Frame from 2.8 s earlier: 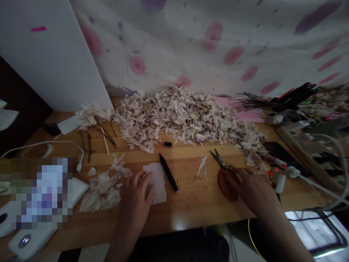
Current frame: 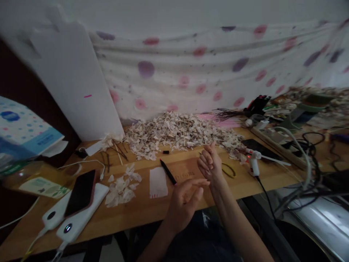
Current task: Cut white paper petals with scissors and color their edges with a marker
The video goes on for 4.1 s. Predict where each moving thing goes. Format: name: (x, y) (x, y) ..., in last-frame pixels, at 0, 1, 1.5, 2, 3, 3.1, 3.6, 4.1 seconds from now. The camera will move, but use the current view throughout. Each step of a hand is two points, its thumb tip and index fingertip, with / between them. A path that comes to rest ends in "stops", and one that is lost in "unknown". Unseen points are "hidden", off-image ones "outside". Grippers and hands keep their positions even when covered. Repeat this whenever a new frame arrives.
small white paper sheet: (158, 183) (158, 183) (158, 183) (155, 174) (179, 166) stops
black marker with pink tip: (168, 172) (168, 172) (168, 172) (167, 169) (206, 161) (202, 167) (196, 182) (193, 187)
left hand: (201, 186)/(208, 182) (203, 186)/(206, 187) (167, 174)/(168, 173) (161, 185)/(160, 179) (176, 171)/(181, 163) stops

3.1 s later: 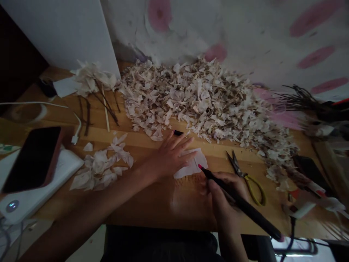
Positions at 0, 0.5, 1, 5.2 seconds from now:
black marker with pink tip: (240, 202) (214, 210) (205, 211) hidden
right hand: (212, 179)/(216, 179) (187, 184)/(190, 180) (181, 188)/(183, 186) unknown

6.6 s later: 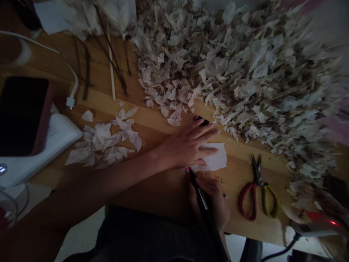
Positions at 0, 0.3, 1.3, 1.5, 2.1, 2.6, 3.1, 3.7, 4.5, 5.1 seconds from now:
black marker with pink tip: (207, 215) (208, 215) (207, 219) (207, 220) (207, 216) (209, 221) (222, 229) (217, 218) (213, 214) (214, 218)
right hand: (192, 185)/(194, 183) (191, 185)/(193, 183) (192, 187)/(193, 187) (193, 188)/(193, 188) (191, 184)/(192, 183) (193, 189)/(194, 189) (202, 192)/(206, 189) (197, 181)/(198, 181) (192, 180)/(194, 178) (192, 182)/(194, 182)

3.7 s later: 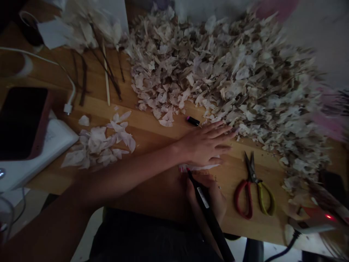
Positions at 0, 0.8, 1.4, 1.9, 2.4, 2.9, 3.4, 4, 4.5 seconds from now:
black marker with pink tip: (210, 215) (206, 211) (207, 215) (206, 213) (206, 216) (217, 217) (214, 214) stops
right hand: (190, 179)/(192, 180) (186, 179)/(188, 177) (186, 181)/(187, 181) (186, 179)/(188, 177) (185, 180)/(188, 180) (197, 200)/(192, 190) (188, 179)/(192, 180) (185, 176)/(190, 175) (185, 177)/(190, 176)

